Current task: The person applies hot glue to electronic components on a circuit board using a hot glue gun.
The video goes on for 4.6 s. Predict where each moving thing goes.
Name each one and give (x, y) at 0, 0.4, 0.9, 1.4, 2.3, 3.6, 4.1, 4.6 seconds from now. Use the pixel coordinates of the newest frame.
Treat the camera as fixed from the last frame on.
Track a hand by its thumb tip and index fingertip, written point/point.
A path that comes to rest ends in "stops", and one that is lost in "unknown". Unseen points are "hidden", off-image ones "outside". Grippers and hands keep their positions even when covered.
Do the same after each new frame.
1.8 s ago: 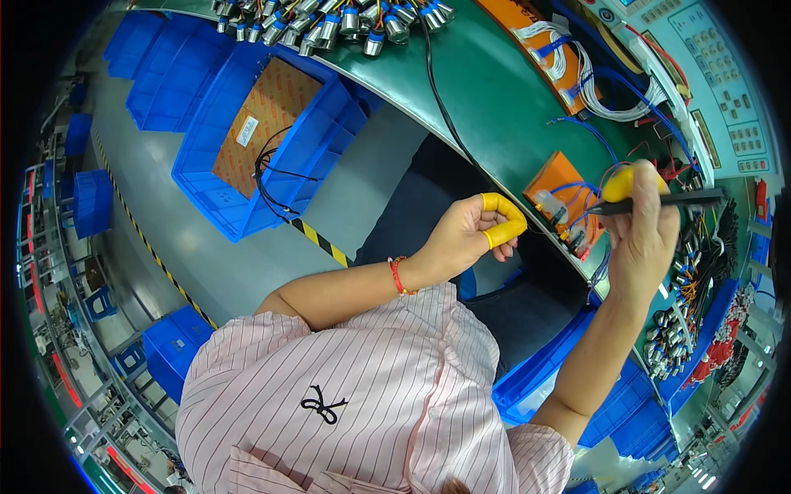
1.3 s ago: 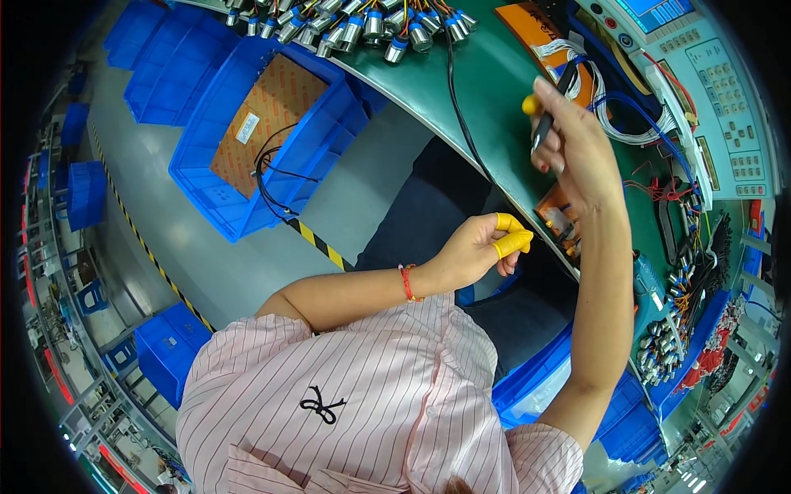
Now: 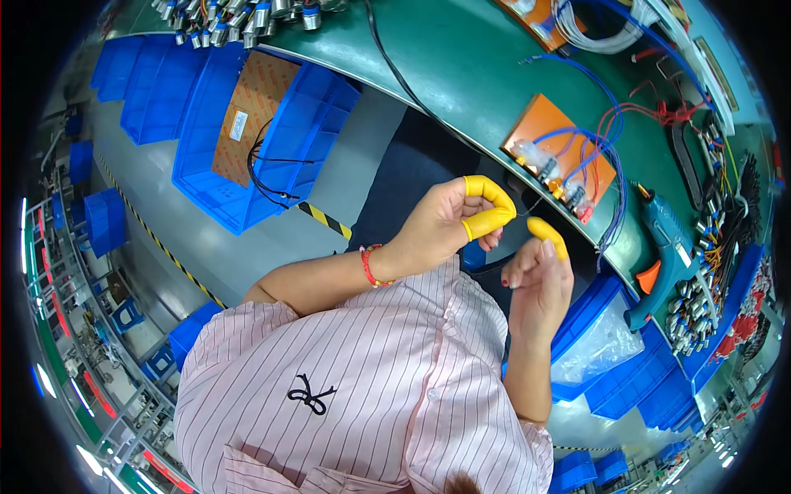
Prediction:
left hand: (502, 218)/(509, 210) (496, 220)/(498, 214) (501, 214)/(501, 208) (501, 214)/(505, 193) (526, 193)/(535, 198) (490, 200)/(497, 209) (486, 198)/(492, 206) (506, 225)/(512, 219)
right hand: (551, 243)/(533, 227) (539, 202)/(520, 196) (523, 212)/(515, 219) (525, 218)/(515, 222) (526, 223)/(517, 220) (538, 198)/(523, 205) (510, 216)/(504, 223) (515, 234)/(522, 220)

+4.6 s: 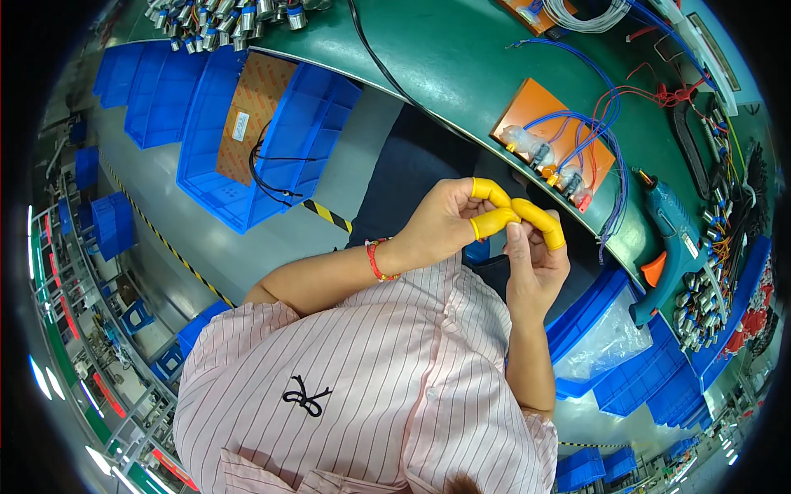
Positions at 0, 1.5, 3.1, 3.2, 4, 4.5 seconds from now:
left hand: (505, 216)/(511, 211) (510, 204)/(515, 188) (508, 190)/(516, 176) (507, 189)/(515, 174) (510, 157)/(548, 98) (507, 162)/(547, 95)
right hand: (514, 226)/(521, 211) (547, 226)/(548, 232) (557, 216)/(574, 202) (560, 214)/(578, 201) (662, 266)/(679, 273) (669, 266)/(673, 263)

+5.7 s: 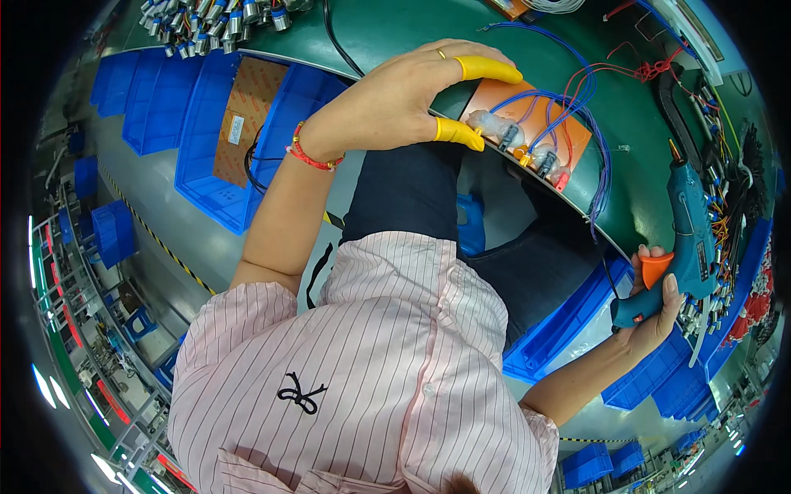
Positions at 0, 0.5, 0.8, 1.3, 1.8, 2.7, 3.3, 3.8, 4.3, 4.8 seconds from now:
teal hot glue gun: (691, 242) (626, 239) (609, 242) (598, 239) (599, 238) (593, 239) (586, 233) (590, 231) (595, 226) (581, 216)
right hand: (669, 278)/(671, 245) (609, 291)/(627, 250) (595, 298)/(626, 258) (594, 298)/(619, 262) (594, 298)/(627, 263) (594, 305)/(631, 277) (593, 304)/(627, 277) (597, 302)/(634, 276) (601, 302)/(641, 270) (603, 297)/(647, 257)

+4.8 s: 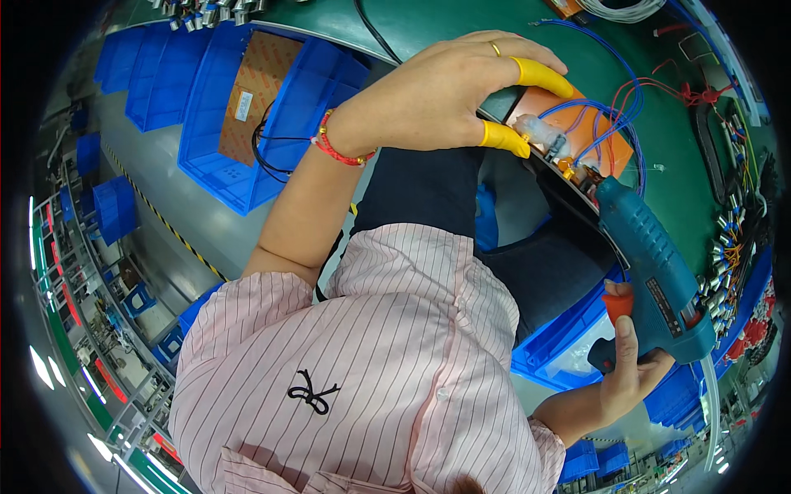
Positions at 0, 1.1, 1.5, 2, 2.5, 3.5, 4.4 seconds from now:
teal hot glue gun: (651, 272) (687, 276) (689, 275) (695, 275) stops
orange circuit board with wires: (571, 140) (586, 141) (590, 134) (600, 132) stops
left hand: (521, 143)/(567, 91) (540, 138)/(561, 92) (546, 123)/(558, 83) (551, 116)/(555, 77) (558, 117)/(556, 70) (566, 114)/(559, 76) (556, 118)/(556, 73)
right hand: (623, 316)/(667, 280) (654, 330)/(692, 289) stops

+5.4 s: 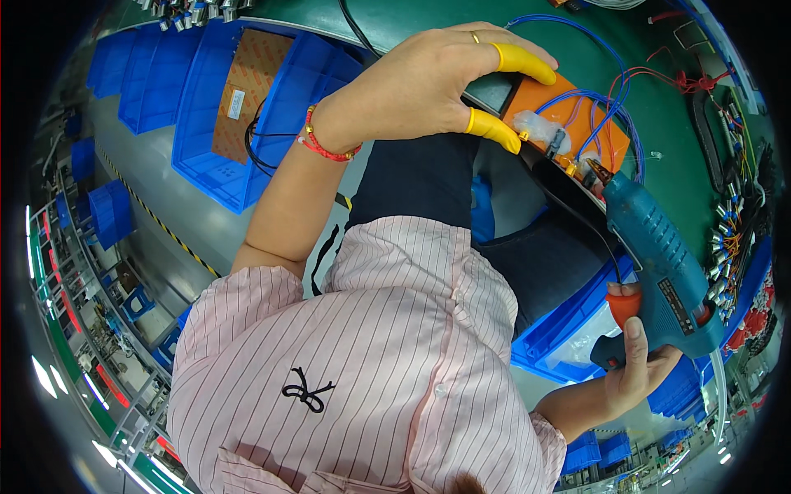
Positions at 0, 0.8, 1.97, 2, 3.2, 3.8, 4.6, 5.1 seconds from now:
teal hot glue gun: (659, 267) (645, 257) (645, 252) (645, 252) (655, 260) (655, 254) (692, 277) (675, 260)
orange circuit board with wires: (565, 130) (564, 127) (564, 125) (564, 125) (563, 126) (563, 125) (570, 128) (592, 143)
right hand: (635, 317)/(674, 274) (623, 304)/(666, 267) (625, 304)/(659, 272) (624, 303)/(658, 271) (634, 311)/(673, 277) (637, 306)/(669, 268) (666, 319)/(701, 285) (661, 306)/(661, 259)

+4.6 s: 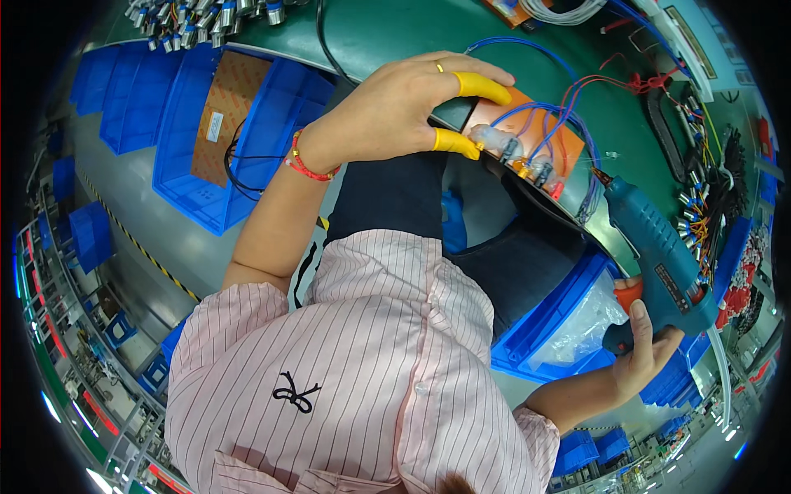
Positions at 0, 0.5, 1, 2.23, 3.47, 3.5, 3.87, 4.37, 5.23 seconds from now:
teal hot glue gun: (659, 262) (641, 249) (641, 229) (664, 293) (662, 277) stops
orange circuit board with wires: (525, 138) (545, 150) stops
left hand: (476, 144)/(510, 97) (474, 141)/(504, 94) (567, 320)/(542, 286) (620, 108)/(622, 99) (573, 119)/(574, 113) (576, 114)/(576, 108) (559, 146)/(554, 121) (581, 129)/(578, 121) (611, 97)/(611, 87)
right hand: (637, 303)/(669, 269) (631, 293)/(627, 250) (622, 284)/(624, 233) (642, 327)/(643, 292) (643, 308)/(644, 277) stops

